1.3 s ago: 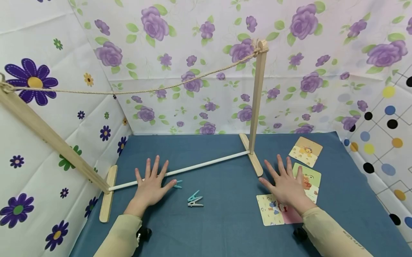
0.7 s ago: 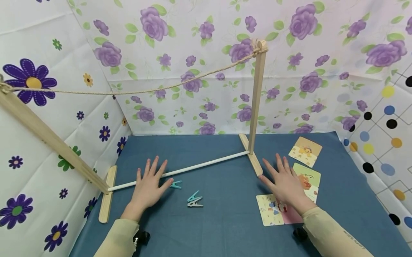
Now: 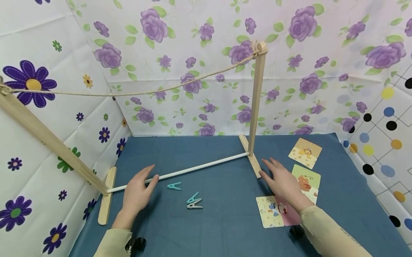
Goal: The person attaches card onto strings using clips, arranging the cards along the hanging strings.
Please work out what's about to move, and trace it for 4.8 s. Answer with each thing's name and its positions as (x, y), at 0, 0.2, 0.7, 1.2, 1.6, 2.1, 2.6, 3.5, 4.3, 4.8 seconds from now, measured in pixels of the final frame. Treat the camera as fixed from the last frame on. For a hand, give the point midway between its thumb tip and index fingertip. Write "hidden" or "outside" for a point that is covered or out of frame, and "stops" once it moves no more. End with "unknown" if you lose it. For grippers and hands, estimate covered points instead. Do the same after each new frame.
left hand: (156, 169) (151, 169) (135, 173) (116, 177) (101, 183) (99, 181) (96, 180) (96, 177) (99, 178) (100, 177)
right hand: (257, 165) (257, 164) (255, 161) (255, 151) (254, 144) (253, 138) (249, 132) (247, 134) (247, 138) (249, 139)

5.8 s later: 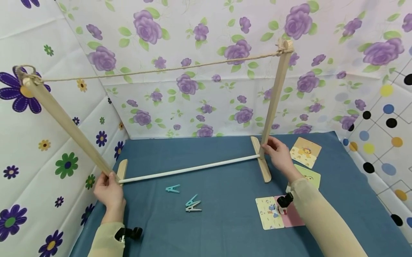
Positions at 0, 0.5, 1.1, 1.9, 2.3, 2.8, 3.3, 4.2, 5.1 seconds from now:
wooden rack with string and white crossbar: (194, 168) (197, 166) (199, 163) (203, 161) stops
left hand: (111, 168) (114, 163) (120, 156) (125, 152) (129, 151) (129, 149) (129, 149) (130, 149) (131, 160)
right hand: (258, 140) (262, 140) (264, 141) (270, 140) (272, 140) (273, 140) (273, 140) (273, 140) (275, 147)

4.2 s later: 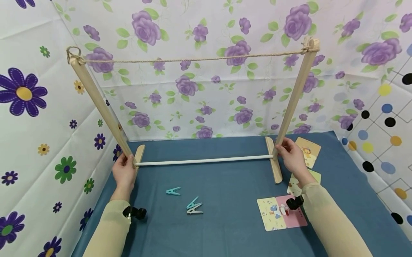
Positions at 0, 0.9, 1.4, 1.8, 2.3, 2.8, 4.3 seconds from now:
left hand: (129, 152) (130, 162) (136, 165) (144, 167) (156, 169) (168, 174) (181, 190)
right hand: (273, 140) (276, 148) (277, 154) (276, 165) (274, 176) (276, 187) (276, 208)

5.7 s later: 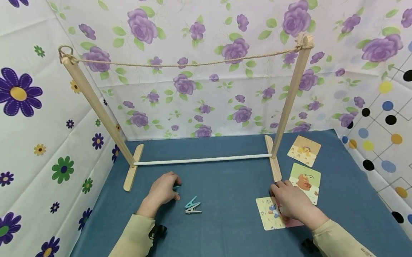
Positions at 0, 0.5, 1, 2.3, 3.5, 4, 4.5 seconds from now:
right hand: (272, 200) (272, 201) (275, 210) (275, 208) (273, 208) (273, 209) (270, 207)

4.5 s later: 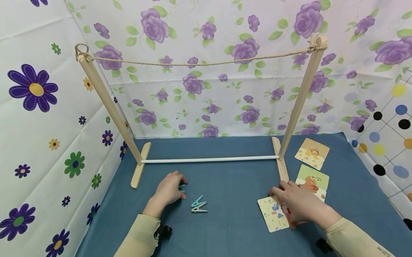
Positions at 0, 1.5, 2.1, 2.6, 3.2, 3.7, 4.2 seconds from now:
pink and yellow cartoon card: (280, 212) (283, 206) (281, 198) (274, 191) (269, 189) (264, 187) (262, 187)
left hand: (185, 189) (185, 188) (185, 187) (185, 186) (186, 185) (187, 182) (187, 177)
right hand: (276, 209) (278, 188) (280, 183) (276, 185) (271, 185) (266, 186) (261, 192)

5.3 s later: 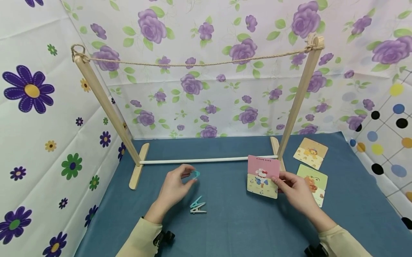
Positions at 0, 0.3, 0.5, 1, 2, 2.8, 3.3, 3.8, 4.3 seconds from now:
teal clothespin: (194, 175) (196, 174) (197, 174) (204, 168) (217, 151) (225, 132) (234, 123) (238, 117) (243, 103)
pink and yellow cartoon card: (263, 177) (264, 174) (264, 174) (268, 168) (272, 156) (273, 143) (274, 137) (274, 132) (271, 125)
left hand: (194, 174) (196, 173) (197, 172) (201, 167) (213, 152) (219, 130) (225, 120) (228, 112) (230, 97)
right hand: (267, 176) (268, 173) (269, 173) (271, 167) (277, 154) (279, 142) (279, 135) (280, 129) (277, 123)

